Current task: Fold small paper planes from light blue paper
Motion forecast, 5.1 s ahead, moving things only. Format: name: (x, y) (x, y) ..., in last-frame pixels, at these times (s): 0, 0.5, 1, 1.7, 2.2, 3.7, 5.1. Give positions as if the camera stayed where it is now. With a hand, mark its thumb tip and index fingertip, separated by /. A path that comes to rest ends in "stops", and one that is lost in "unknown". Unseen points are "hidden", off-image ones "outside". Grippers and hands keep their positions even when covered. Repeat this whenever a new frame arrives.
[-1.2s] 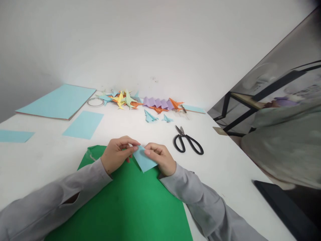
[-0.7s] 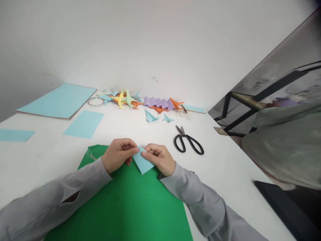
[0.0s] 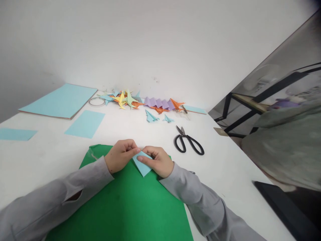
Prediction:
small folded light blue paper: (142, 163) (144, 162) (146, 155) (143, 161) (148, 153) (144, 159) (149, 157)
left hand: (142, 148)/(135, 154) (143, 147)/(129, 154) (144, 148)/(135, 152) (142, 149)/(138, 156) (142, 151)/(139, 157) (145, 157)/(137, 163) (146, 155)/(134, 164)
right hand: (137, 157)/(141, 160) (139, 155)/(143, 158) (143, 150)/(144, 153) (144, 147)/(145, 152) (150, 140)/(151, 144) (146, 145)/(147, 150) (153, 139)/(155, 155)

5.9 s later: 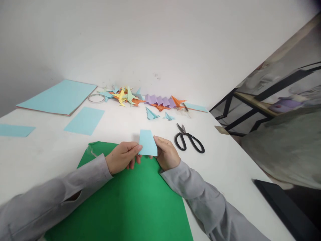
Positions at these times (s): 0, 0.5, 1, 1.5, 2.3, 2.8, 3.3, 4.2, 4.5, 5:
small folded light blue paper: (147, 144) (143, 147) (140, 150) (138, 153) (138, 158) stops
left hand: (144, 146)/(141, 159) (151, 157)/(146, 159) (139, 153)/(143, 162) (140, 145)/(139, 143) (137, 144)/(137, 150) (137, 144)/(138, 148) (137, 144)/(138, 148) (137, 145)/(138, 151) (140, 146)/(139, 149) (139, 145)/(139, 148)
right hand: (153, 136)/(151, 148) (148, 145)/(148, 153) (148, 142)/(147, 146) (145, 144)/(145, 145) (143, 148)/(140, 143) (141, 150)/(138, 142) (141, 148)/(138, 144) (135, 154)/(141, 152) (136, 153)/(141, 151) (138, 152)/(140, 151)

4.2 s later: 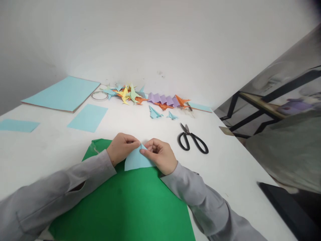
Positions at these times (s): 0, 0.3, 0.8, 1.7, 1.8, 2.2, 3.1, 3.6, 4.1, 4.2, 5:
left hand: (140, 143)/(141, 149) (143, 144)/(142, 148) (142, 144)/(142, 147) (142, 144)/(142, 147) (142, 144)/(142, 147) (142, 144)/(142, 147) (143, 138)/(138, 149) (142, 144)/(141, 147) (143, 145)/(142, 148) (144, 146)/(142, 148) (141, 140)/(139, 142)
right hand: (138, 153)/(144, 150) (139, 151)/(144, 149) (141, 150)/(143, 149) (142, 147)/(146, 152) (142, 148)/(146, 152) (142, 147)/(147, 152) (141, 148)/(147, 154) (141, 148)/(147, 155) (142, 150)/(149, 156) (142, 150)/(148, 156) (142, 147)/(155, 157)

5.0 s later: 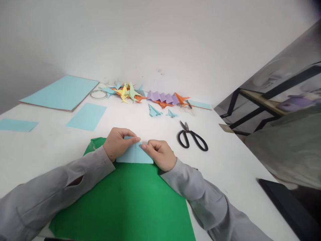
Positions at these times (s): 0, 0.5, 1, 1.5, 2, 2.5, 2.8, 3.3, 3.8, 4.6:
small folded light blue paper: (135, 152) (137, 154) (138, 164) (137, 159) (138, 157) (139, 162) (141, 157) (144, 155) (144, 153) (144, 156)
left hand: (140, 138)/(138, 139) (142, 140)/(139, 141) (145, 147)/(139, 151) (144, 139)/(138, 148) (144, 139)/(138, 147) (145, 153)/(142, 145) (146, 149)/(141, 144) (141, 142)/(145, 138) (143, 142)/(145, 137) (147, 146)/(147, 137)
right hand: (141, 145)/(154, 155) (147, 140)/(151, 153) (142, 151)/(147, 156) (142, 148)/(149, 155) (143, 146)/(149, 154) (141, 146)/(146, 153) (142, 144)/(146, 149) (144, 141)/(148, 147) stops

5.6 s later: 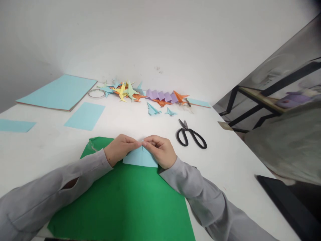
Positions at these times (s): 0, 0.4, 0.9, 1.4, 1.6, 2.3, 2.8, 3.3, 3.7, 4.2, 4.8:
left hand: (145, 143)/(132, 151) (144, 145)/(129, 151) (144, 146)/(132, 153) (145, 139)/(131, 148) (144, 141)/(138, 149) (142, 142)/(139, 152) (143, 142)/(138, 151) (145, 144)/(148, 148) (145, 144)/(143, 152) (144, 143)/(136, 152) (143, 144)/(135, 152)

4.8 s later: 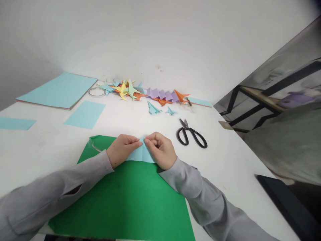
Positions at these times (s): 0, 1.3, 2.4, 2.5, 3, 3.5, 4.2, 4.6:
small folded light blue paper: (142, 151) (142, 159) (142, 153) (143, 152) (144, 150) (142, 150) (141, 154) (140, 153)
left hand: (144, 143)/(135, 151) (145, 146)/(134, 153) (146, 140)/(138, 148) (146, 140)/(140, 148) (146, 146)/(138, 147) (141, 142)/(143, 137) (135, 145)/(144, 143) (143, 137)/(141, 147)

